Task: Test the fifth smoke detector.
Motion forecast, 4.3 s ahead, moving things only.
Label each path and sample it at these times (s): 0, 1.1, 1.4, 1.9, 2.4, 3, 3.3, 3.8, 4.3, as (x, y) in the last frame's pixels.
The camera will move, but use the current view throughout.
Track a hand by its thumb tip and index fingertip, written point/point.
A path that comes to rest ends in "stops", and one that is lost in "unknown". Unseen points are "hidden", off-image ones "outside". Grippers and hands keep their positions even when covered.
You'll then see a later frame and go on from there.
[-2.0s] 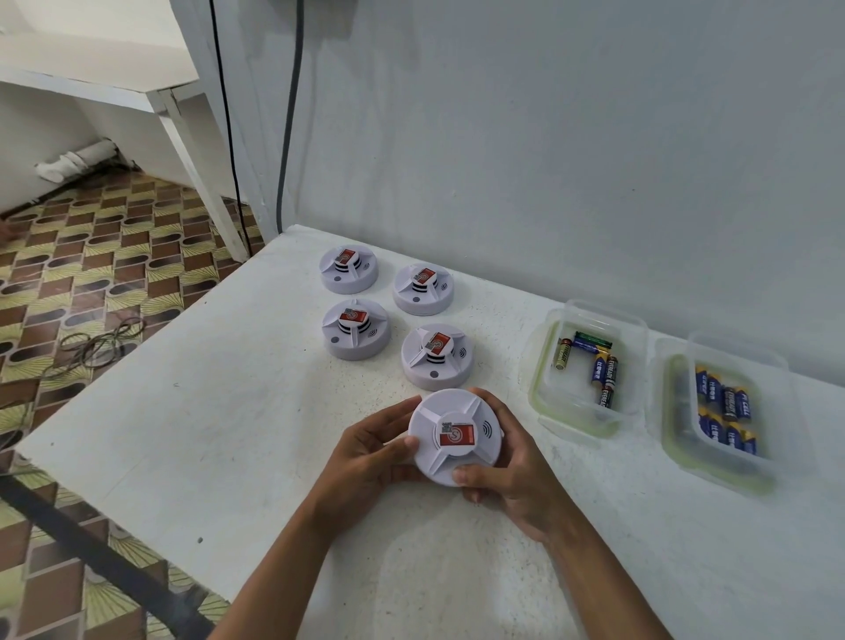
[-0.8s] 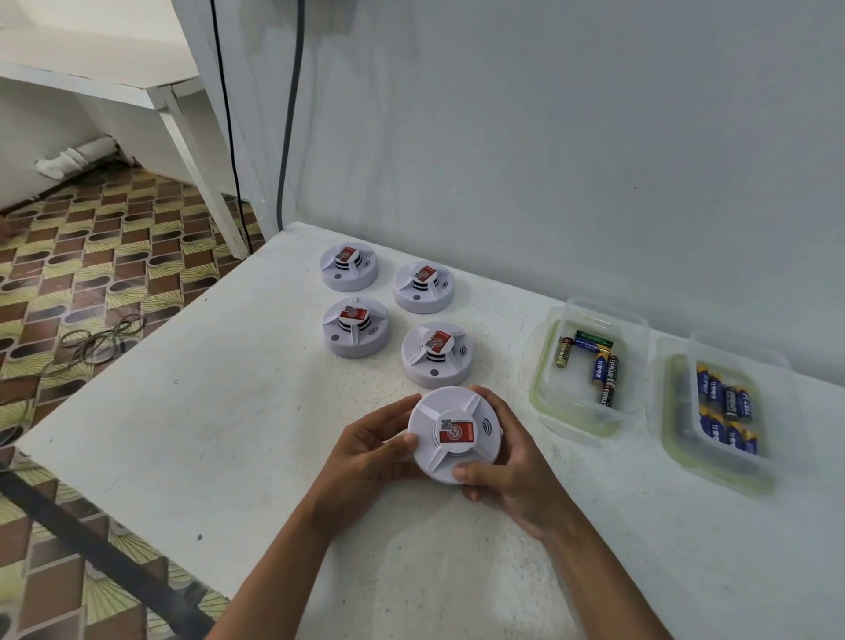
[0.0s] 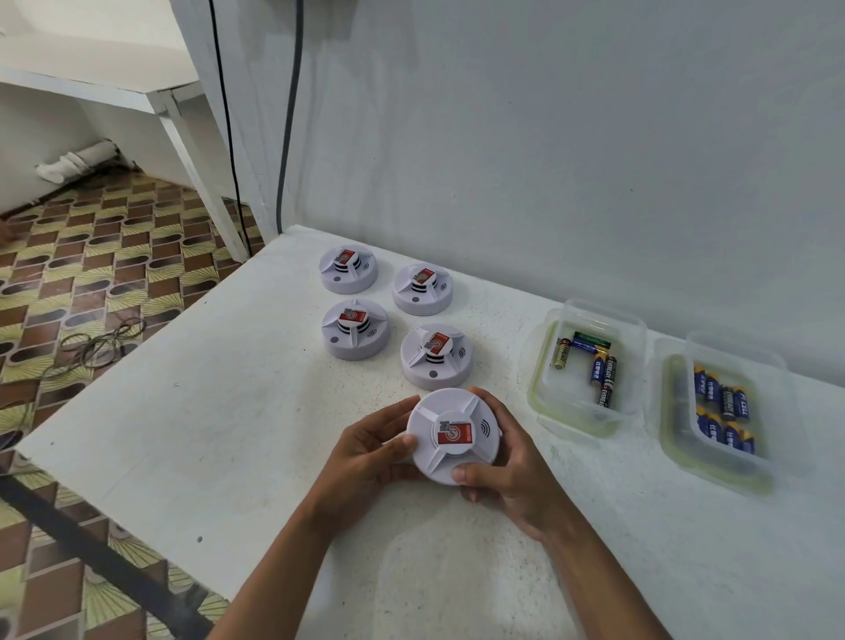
right hand: (450, 473)/(457, 394) (485, 419)/(455, 392) (527, 399)/(456, 391) (523, 399)/(458, 390) (515, 400)/(456, 390) (510, 403)/(455, 391) (506, 403)/(454, 391) stops

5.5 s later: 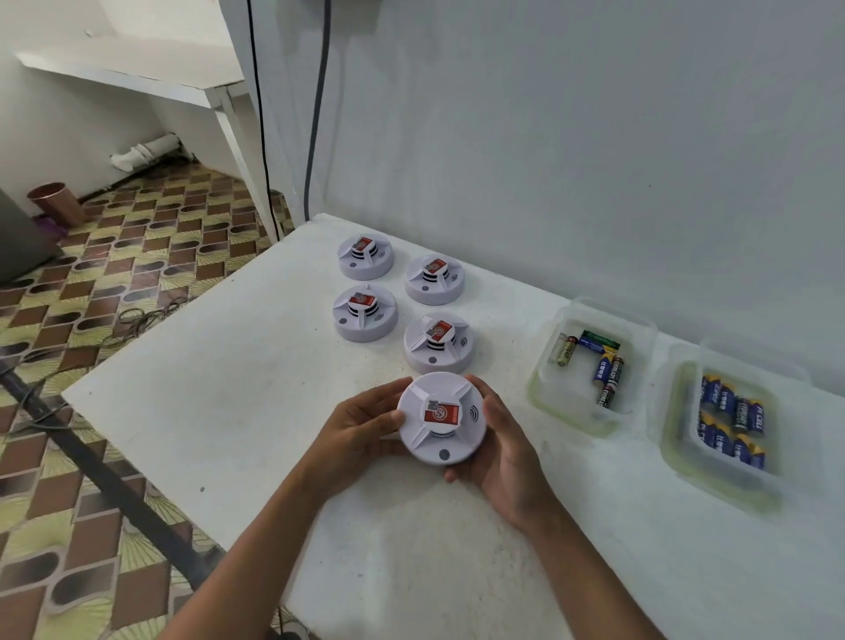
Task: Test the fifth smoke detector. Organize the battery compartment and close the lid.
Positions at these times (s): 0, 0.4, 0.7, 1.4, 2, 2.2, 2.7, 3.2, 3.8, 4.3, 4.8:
white round smoke detector: (441, 418) (444, 419) (446, 407) (496, 289) (506, 302) stops
clear plastic container of blue batteries: (733, 420) (733, 420) (733, 420) (733, 420) (733, 420) (733, 420) (733, 420) (733, 420) (739, 422) (752, 419) (763, 420)
left hand: (413, 412)/(423, 380) (417, 414)/(425, 383) (417, 397)/(430, 372) (438, 268)/(449, 255) (440, 291)/(454, 261) (411, 287)/(421, 256) (367, 338)/(384, 299) (390, 327)/(402, 287) (721, 450)/(721, 431) (730, 465)/(720, 449) (739, 468)/(732, 445)
right hand: (477, 397)/(448, 380) (471, 401)/(456, 377) (443, 405)/(460, 371) (467, 297)/(495, 284) (471, 310)/(510, 289) (435, 294)/(464, 276) (399, 355)/(426, 310) (397, 338)/(434, 297) (795, 413)/(780, 393) (739, 452)/(741, 429) (714, 406)/(731, 386)

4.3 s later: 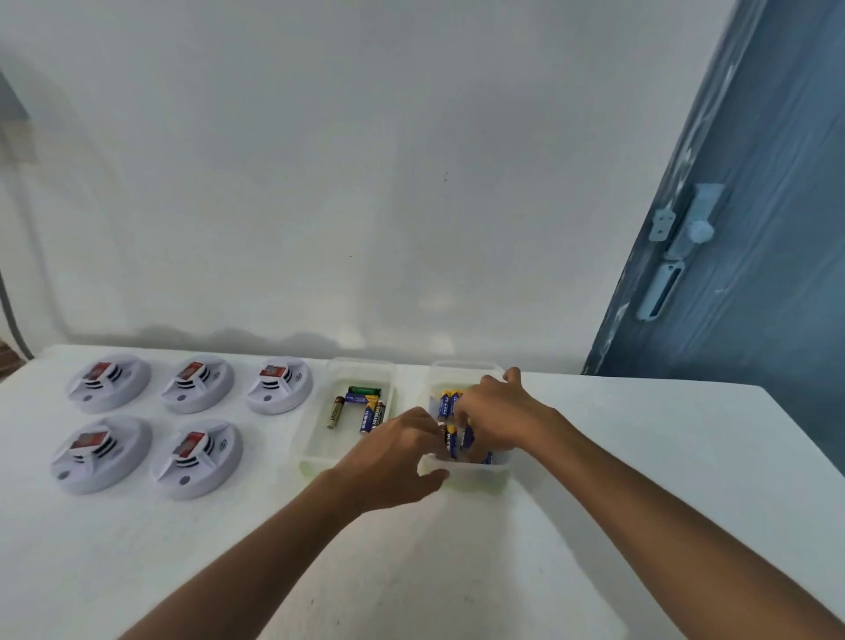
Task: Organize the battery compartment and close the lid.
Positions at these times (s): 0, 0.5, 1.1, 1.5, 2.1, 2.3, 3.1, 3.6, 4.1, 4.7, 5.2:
clear plastic container of blue batteries: (466, 421) (467, 420) (491, 406) (564, 421) (571, 434) (571, 434) (571, 434) (571, 434) (571, 434) (574, 431) (499, 427)
clear lid with green rim: (466, 438) (466, 438) (466, 438) (466, 438) (465, 434) (460, 407) (454, 363) (523, 381) (568, 416) (564, 416) (494, 412)
left hand: (451, 469)/(447, 457) (457, 470)/(452, 451) (473, 447)/(470, 448) (543, 456)/(540, 463) (482, 495)/(484, 480) (478, 437)/(480, 434) (396, 320)/(370, 301) (471, 383)/(465, 361) (532, 410)/(510, 388) (533, 413)/(522, 416) (458, 409)/(449, 411)
right hand: (471, 450)/(471, 430) (442, 420)/(456, 397) (525, 414)/(529, 411) (593, 425)/(609, 435) (535, 371)/(542, 352) (515, 377)/(512, 362) (506, 364)/(513, 360) (572, 371)/(567, 382) (620, 414)/(628, 437) (602, 413)/(598, 418) (524, 407)/(529, 402)

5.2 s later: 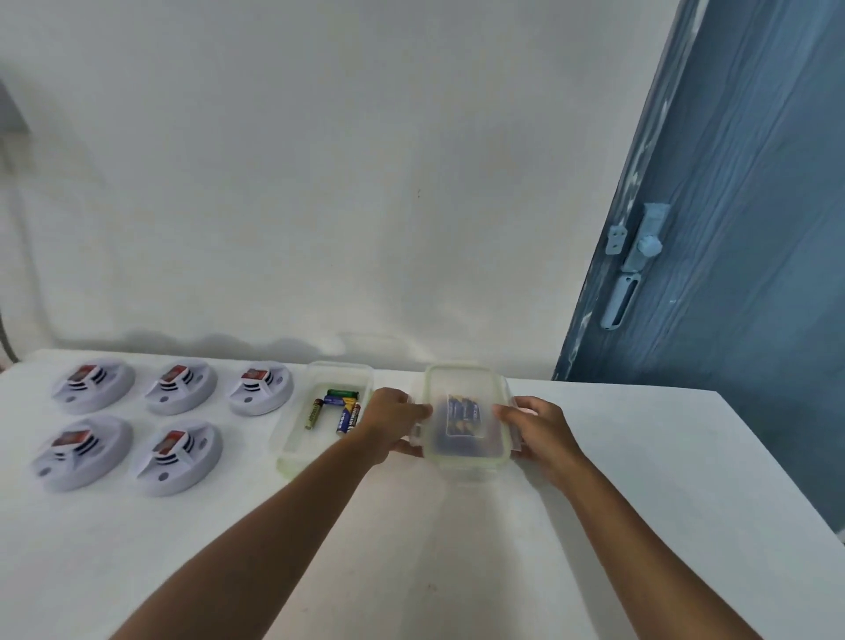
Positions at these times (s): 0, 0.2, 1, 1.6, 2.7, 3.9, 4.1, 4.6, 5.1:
clear plastic container of blue batteries: (466, 425) (465, 421) (454, 422) (456, 426) (463, 428) (448, 432) stops
clear lid with green rim: (466, 414) (466, 411) (454, 412) (457, 414) (463, 417) (449, 421) stops
left hand: (430, 410)/(421, 412) (457, 422)/(447, 378) (432, 463)/(463, 424) (447, 451)/(432, 395) (439, 455)/(444, 419) (445, 484)/(432, 391) (443, 484)/(437, 397) (416, 464)/(424, 437) (439, 472)/(439, 403)
right hand: (492, 408)/(498, 404) (465, 446)/(470, 394) (466, 406)/(463, 382) (463, 463)/(478, 407) (538, 368)/(523, 380) (442, 476)/(448, 401) (441, 466)/(449, 410) (451, 394)/(461, 377) (451, 480)/(446, 394)

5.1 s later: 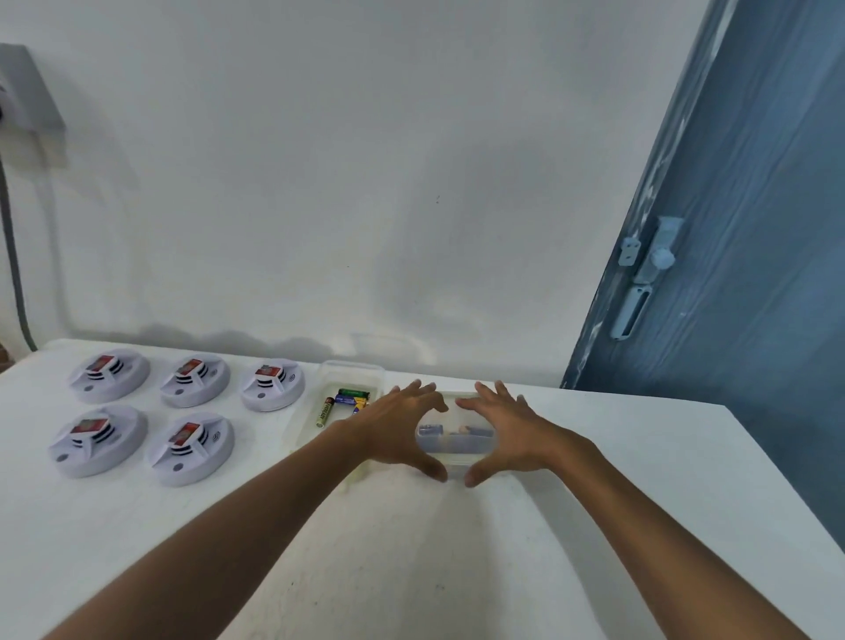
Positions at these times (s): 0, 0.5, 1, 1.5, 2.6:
clear plastic container of blue batteries: (456, 434) (453, 436) (452, 432) (438, 438) (430, 422)
clear lid with green rim: (456, 422) (453, 426) (452, 423) (438, 429) (431, 411)
left hand: (449, 473)/(449, 406) (445, 471)/(450, 403) (438, 423)/(448, 381) (444, 493)/(460, 425) (336, 464)/(325, 393)
right hand: (460, 482)/(457, 397) (455, 472)/(456, 397) (453, 421)/(478, 410) (460, 435)/(465, 426) (431, 414)/(429, 390)

